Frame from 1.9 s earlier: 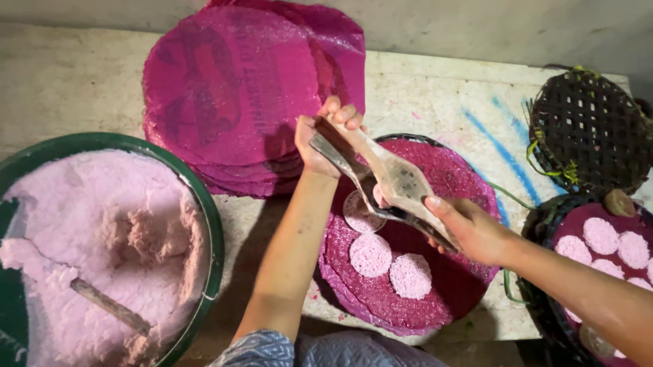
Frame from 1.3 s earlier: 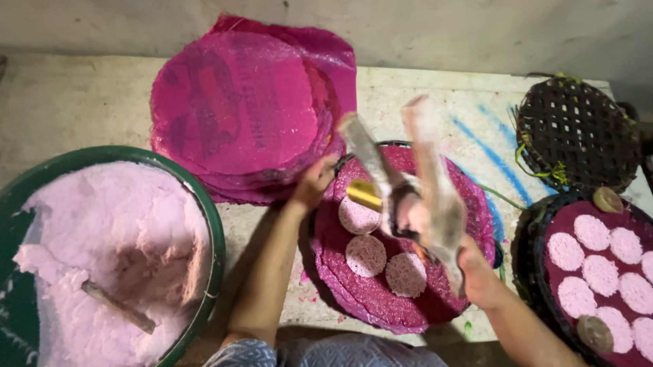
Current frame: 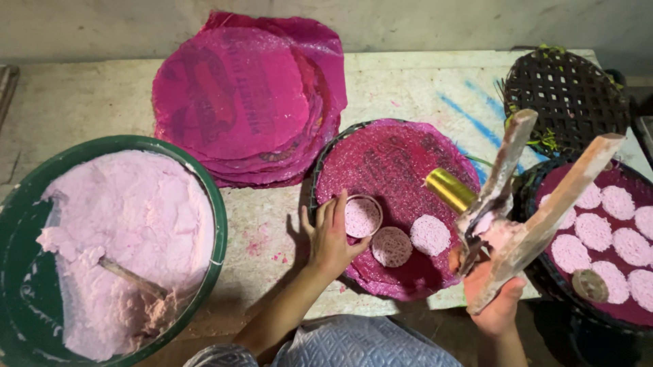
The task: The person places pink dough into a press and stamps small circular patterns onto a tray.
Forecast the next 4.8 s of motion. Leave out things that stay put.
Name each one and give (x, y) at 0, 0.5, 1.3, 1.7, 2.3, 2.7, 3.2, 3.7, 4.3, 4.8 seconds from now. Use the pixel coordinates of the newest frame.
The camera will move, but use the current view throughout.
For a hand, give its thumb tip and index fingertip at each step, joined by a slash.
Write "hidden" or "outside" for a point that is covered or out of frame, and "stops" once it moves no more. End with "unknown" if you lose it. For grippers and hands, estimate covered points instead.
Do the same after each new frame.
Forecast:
wooden dough press with brass nozzle: (502, 229) (494, 219) (353, 157) (351, 160) (341, 157) (352, 149) (355, 142) (484, 178) (455, 230) (304, 356)
small white ring mold: (360, 216) (346, 180) (338, 178) (338, 178) (338, 178) (338, 178) (338, 178) (349, 178) (363, 187) (374, 194)
left hand: (370, 240)/(342, 190) (355, 191)/(328, 148) (259, 105)/(281, 110) (270, 120)/(286, 124) (265, 108)/(282, 115) (276, 101)/(293, 107) (275, 105)/(306, 111) (362, 196)/(337, 150) (442, 247)/(450, 220) outside/(313, 355)
right hand: (526, 287)/(484, 232) (517, 272)/(476, 224) (387, 152)/(400, 193) (379, 157)/(400, 194) (371, 162)/(383, 189) (384, 150)/(400, 183) (394, 157)/(383, 166) (512, 216)/(464, 206) (487, 289)/(488, 258) (375, 345)/(376, 314)

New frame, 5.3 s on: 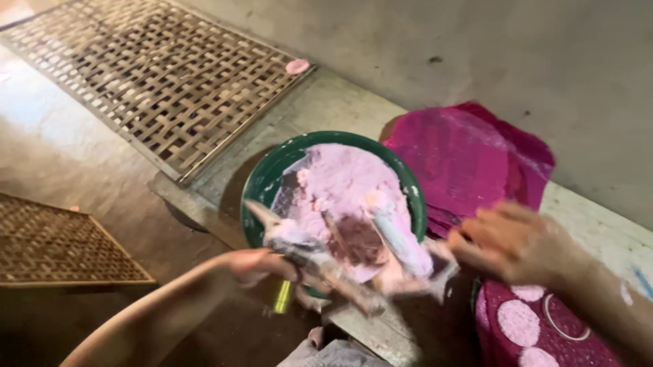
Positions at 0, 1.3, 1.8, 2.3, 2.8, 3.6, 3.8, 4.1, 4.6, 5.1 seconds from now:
wooden dough press with brass nozzle: (332, 267) (243, 173) (310, 209) (288, 199) (300, 199) (291, 166) (280, 173) (302, 206) (289, 201) (277, 191)
wooden spatula stick: (335, 234) (357, 278) (380, 214) (361, 210) (322, 209) (342, 221) (361, 226) (359, 217) (368, 201) (369, 215)
left hand: (294, 274)/(322, 273) (262, 181)/(244, 157) (310, 220)/(313, 179) (301, 212)/(295, 184) (302, 211)/(301, 178) (297, 175)/(290, 152) (300, 182)/(277, 145) (314, 225)/(314, 190) (290, 199)/(304, 186) (283, 199)/(280, 171)
right hand: (458, 247)/(453, 237) (380, 292)/(351, 278) (392, 216)/(378, 202) (392, 225)/(366, 201) (350, 221)/(340, 204) (340, 227)/(339, 206) (361, 232)/(353, 224) (337, 226)/(331, 209) (373, 214)/(358, 207) (370, 226)/(359, 216)

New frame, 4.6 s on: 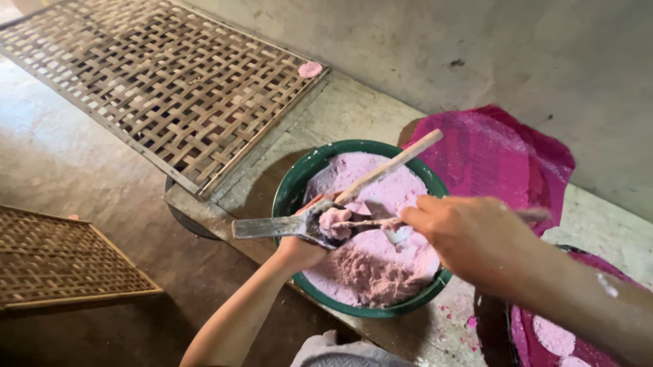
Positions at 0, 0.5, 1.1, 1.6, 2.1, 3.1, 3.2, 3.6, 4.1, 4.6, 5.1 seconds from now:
wooden dough press with brass nozzle: (329, 216) (313, 205) (320, 184) (304, 190) (294, 193) outside outside outside outside outside outside
small white ring mold: (596, 322) (596, 322) (596, 322) (596, 322) (596, 322) (596, 322) (596, 322) (617, 338) (615, 343) (635, 325) (635, 325)
wooden spatula stick: (428, 219) (420, 230) (375, 221) (400, 215) (379, 215) (350, 258) stops
left hand: (330, 213)/(343, 199) (320, 213)/(316, 183) (330, 203)/(305, 164) (304, 221)/(306, 198) (290, 221)/(299, 203) outside outside outside (637, 349)/(636, 325) outside (644, 249)/outside
right hand: (435, 233)/(416, 226) (422, 242)/(407, 231) (373, 229)/(368, 227) (401, 218)/(394, 223) (383, 228)/(374, 210) outside outside outside outside outside outside

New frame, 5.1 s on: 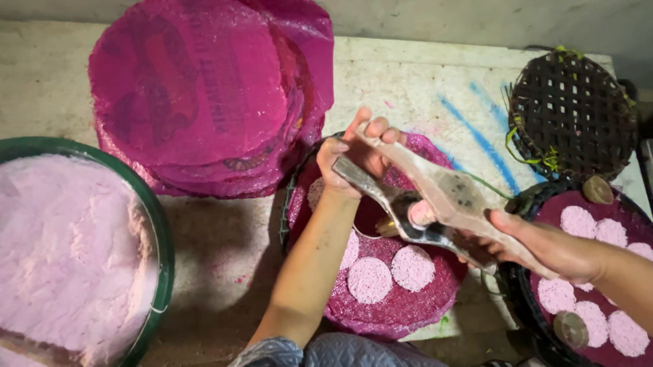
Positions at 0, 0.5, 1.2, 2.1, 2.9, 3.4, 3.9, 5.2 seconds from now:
wooden dough press with brass nozzle: (434, 204) (397, 201) (395, 193) (407, 195) (548, 289) (599, 317) (480, 264) (439, 205)
small white ring mold: (371, 218) (371, 218) (371, 218) (371, 218) (388, 222) (435, 216) (429, 229) (429, 229)
left hand: (340, 147)/(358, 129) (299, 136)/(320, 131) (318, 112)/(333, 111) (343, 106)/(373, 103) (384, 248)/(388, 189) (428, 246)/(430, 220) (418, 164)/(478, 155) (374, 126)/(387, 138)
right hand: (495, 214)/(467, 231) (444, 216)/(422, 241) (435, 218)/(424, 244) (443, 219)/(411, 212) (581, 365)/(519, 291) outside/(559, 300) (514, 282)/(473, 294) (475, 228)/(474, 258)

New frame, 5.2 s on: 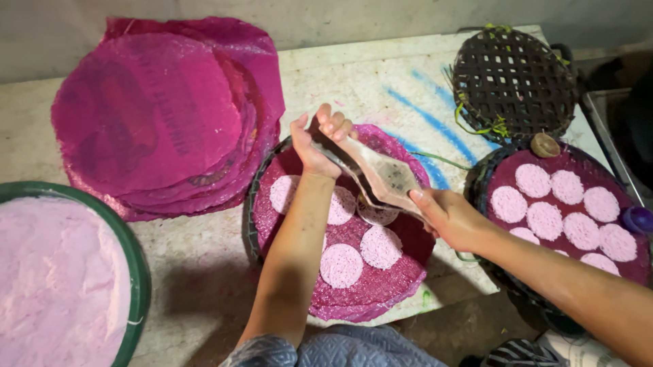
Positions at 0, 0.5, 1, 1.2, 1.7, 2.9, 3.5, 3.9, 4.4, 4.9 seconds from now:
wooden dough press with brass nozzle: (380, 178) (394, 175) (401, 173) (455, 182) (527, 225) (418, 217) (456, 228) (407, 213) (318, 300) outside
small white ring mold: (377, 206) (377, 206) (377, 206) (377, 206) (373, 177) (291, 211) stops
round woven tray with magenta liner: (341, 222) (341, 222) (341, 222) (341, 222) (341, 222) (350, 235) (349, 227) (353, 231) (337, 210) (337, 210)
left hand: (304, 116)/(319, 125) (321, 113)/(337, 120) (349, 121)/(367, 119) (363, 210)/(380, 163) (367, 207)/(367, 148) (274, 261)/(264, 242) (270, 208)/(261, 204) (276, 198)/(262, 191) (290, 304)/(307, 274) outside/(180, 359)
right hand: (416, 194)/(425, 224) (431, 186)/(442, 218) (444, 200)/(426, 218) (504, 221)/(455, 228) (560, 275)/(491, 252) (450, 261)/(395, 251) (486, 278)/(429, 255) (442, 251)/(399, 258) (345, 333)/(328, 254) outside

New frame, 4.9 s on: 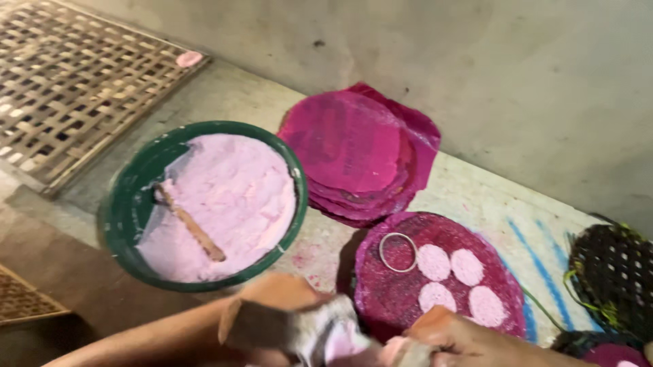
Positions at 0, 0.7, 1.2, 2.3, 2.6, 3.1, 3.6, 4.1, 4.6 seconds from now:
wooden dough press with brass nozzle: (332, 336) (102, 166) (109, 186) (169, 201) (159, 208) (127, 167) (152, 185) (133, 200) (155, 195)
wooden spatula stick: (190, 223) (190, 223) (204, 207) (223, 197) (213, 213) (219, 228) (222, 205) (205, 200) (219, 207)
left hand: (298, 306)/(312, 288) (125, 195)/(125, 181) (130, 190)/(109, 171) (175, 216)/(166, 178) (158, 220)/(169, 210) (135, 186)/(119, 154) (153, 182)/(138, 151) (143, 210)/(145, 189) (145, 202)/(154, 193)
right hand: (443, 360)/(439, 357) (181, 223)/(192, 208) (206, 212)/(194, 209) (220, 203)/(213, 195) (203, 223)/(196, 207) (208, 239)/(208, 218) (206, 202)/(214, 204) (184, 211)/(176, 206) (202, 213)/(202, 210)

